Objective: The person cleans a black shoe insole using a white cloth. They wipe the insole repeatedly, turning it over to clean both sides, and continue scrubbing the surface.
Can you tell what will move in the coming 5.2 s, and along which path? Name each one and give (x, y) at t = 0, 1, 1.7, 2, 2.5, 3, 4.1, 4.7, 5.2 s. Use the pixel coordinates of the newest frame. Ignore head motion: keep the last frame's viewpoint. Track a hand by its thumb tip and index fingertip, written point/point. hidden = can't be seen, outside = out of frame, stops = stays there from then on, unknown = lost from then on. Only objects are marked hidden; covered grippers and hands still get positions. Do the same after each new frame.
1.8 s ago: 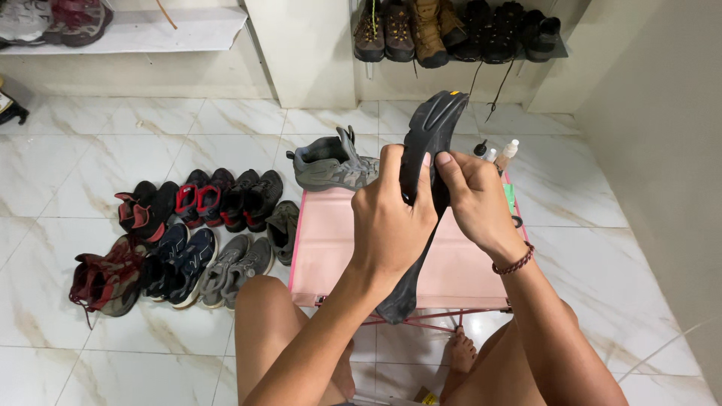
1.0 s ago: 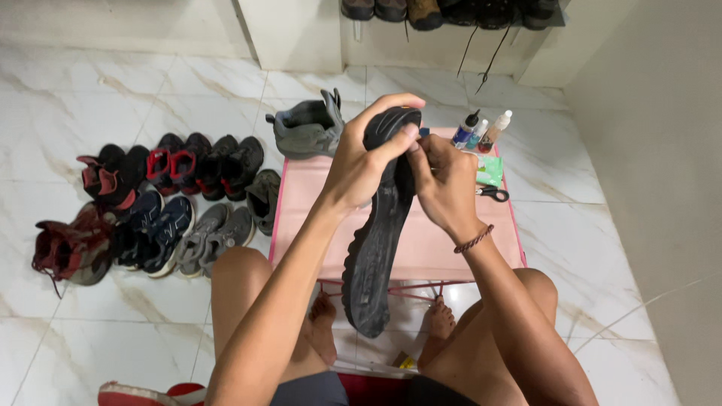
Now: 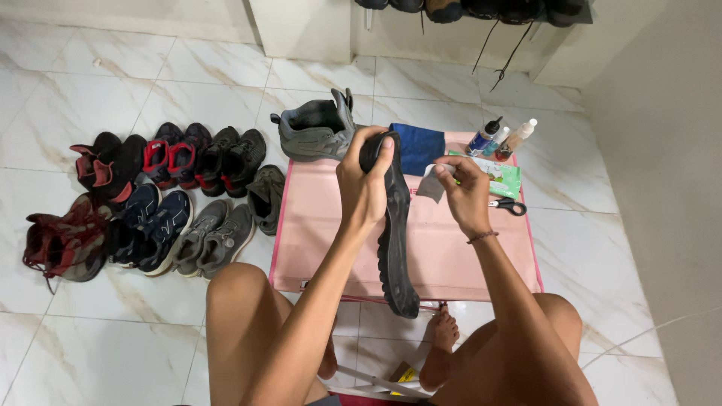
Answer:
black shoe insole: (394, 223) (390, 247) stops
small gray-white cloth: (432, 184) (400, 195) (408, 204) (405, 199) (404, 196) (407, 204) (411, 203) (409, 208) (401, 197)
left hand: (389, 138)/(386, 129) (416, 235)/(406, 214) (415, 238)/(408, 216) stops
right hand: (439, 165)/(438, 159) (397, 191)/(399, 185) (412, 197)/(413, 198) (407, 196)/(410, 196) (408, 188)/(410, 192) (410, 200)/(413, 198) (415, 195)/(415, 197) (414, 200)/(415, 204) (405, 187)/(407, 188)

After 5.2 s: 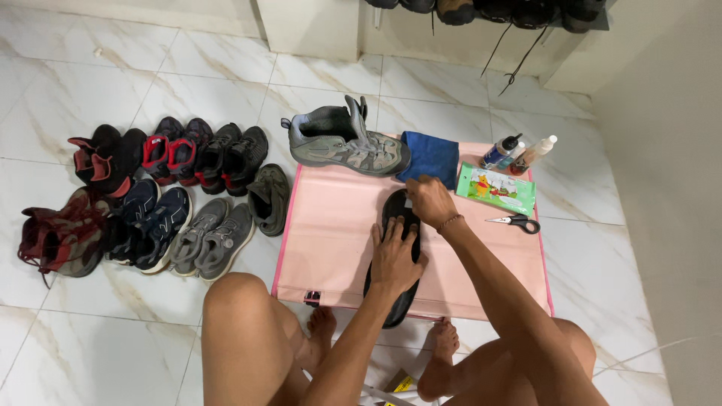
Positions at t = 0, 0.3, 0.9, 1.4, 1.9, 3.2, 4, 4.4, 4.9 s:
small gray-white cloth: (408, 203) (411, 203) (415, 215) (406, 200) (423, 207) (419, 203) (421, 218) (422, 220) (413, 199)
right hand: (413, 194)/(415, 195) (415, 194)/(421, 197) (420, 207)/(424, 211) (413, 191)/(414, 194) (423, 198)/(423, 200) (421, 195)/(422, 195) (422, 209)/(424, 211) (429, 214)/(429, 215) (410, 192)/(416, 196)

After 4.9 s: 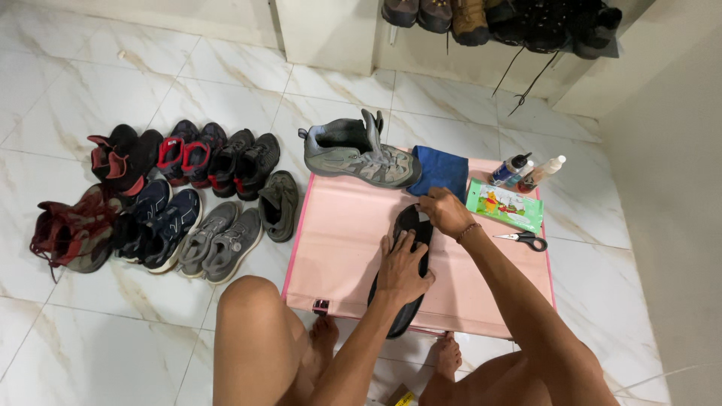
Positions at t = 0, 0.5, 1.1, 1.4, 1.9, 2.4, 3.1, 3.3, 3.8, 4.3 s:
black shoe insole: (402, 271) (400, 271) (398, 267) (386, 258) (388, 239) stops
small gray-white cloth: (422, 213) (419, 214) (449, 227) (456, 232) (447, 247) (446, 242) (448, 245) (455, 270) (449, 240) (452, 273)
left hand: (429, 273)/(424, 251) (430, 276)/(425, 252) (428, 274)/(425, 247) (420, 274)/(433, 251) (433, 256)/(436, 228) (432, 261)/(431, 227) (431, 266)/(430, 227) stops
right hand: (419, 206)/(425, 210) (415, 207)/(420, 211) (443, 224)/(443, 208) (454, 219)/(449, 209) (448, 239)/(449, 230) (455, 234)/(451, 237) (456, 236)/(453, 237) (455, 249)/(449, 251) (461, 235)/(458, 236) (451, 256)/(445, 257)

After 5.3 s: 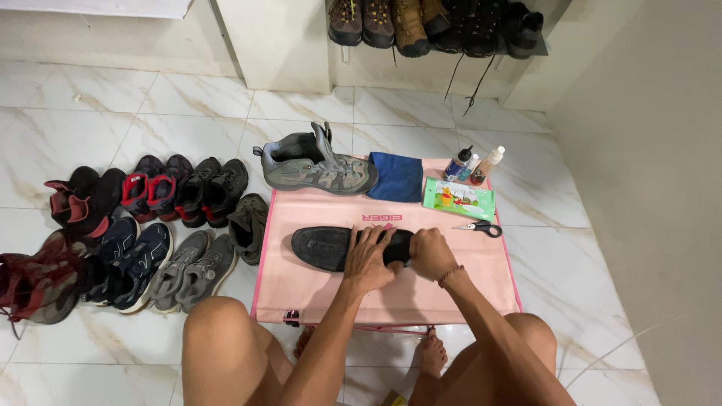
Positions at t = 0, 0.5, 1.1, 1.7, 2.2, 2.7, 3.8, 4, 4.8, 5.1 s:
small gray-white cloth: (414, 266) (414, 244) (425, 270) (418, 262) (431, 254) (413, 250) (427, 258) (415, 242) (405, 246) (404, 247)
right hand: (416, 256)/(411, 256) (423, 235)/(418, 237) (418, 256)/(415, 257) (418, 251)/(413, 252) (422, 245)/(417, 247) (416, 240)/(412, 242) (422, 247)/(419, 248) (418, 230)/(417, 231) (403, 238)/(400, 234) (407, 234)/(408, 235)

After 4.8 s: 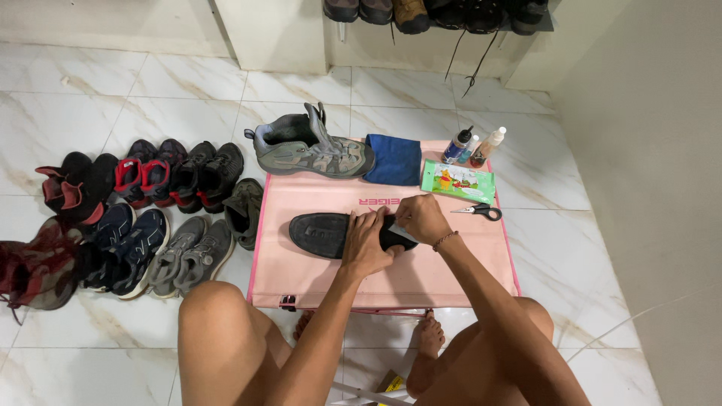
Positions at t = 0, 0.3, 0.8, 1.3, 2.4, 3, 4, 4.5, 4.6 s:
small gray-white cloth: (402, 230) (400, 230) (403, 224) (401, 226) (402, 217) (416, 244) (416, 235) (412, 237) (415, 244)
right hand: (399, 221)/(397, 217) (404, 217)/(404, 219) (409, 217)/(410, 217) (408, 219)/(406, 221) (409, 218)/(410, 216) (417, 223)/(419, 225) (416, 219)/(418, 218) (412, 221)/(412, 219) (416, 226)/(417, 224)

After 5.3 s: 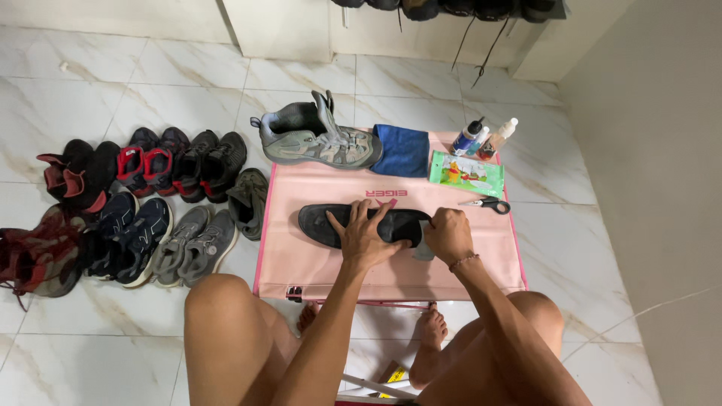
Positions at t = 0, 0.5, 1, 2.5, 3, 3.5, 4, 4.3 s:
black shoe insole: (364, 226) (365, 226) (363, 226) (359, 227) (359, 226) (365, 236) (399, 266) (398, 268)
small gray-white cloth: (424, 246) (428, 249) (427, 244) (386, 236) (393, 218) (471, 202) (445, 204) (394, 212)
left hand: (405, 244)/(392, 205) (405, 246)/(392, 205) (403, 245)/(386, 206) (385, 256)/(378, 206) (390, 249)/(379, 206) (399, 242)/(373, 221) (392, 220)/(376, 220) (380, 216)/(376, 217)
right hand: (434, 228)/(435, 229) (431, 225)/(436, 227) (431, 222)/(431, 223) (387, 235)/(391, 233) (394, 215)/(399, 214) (478, 179)/(482, 183) (455, 187)/(460, 186) (396, 209)/(396, 203)

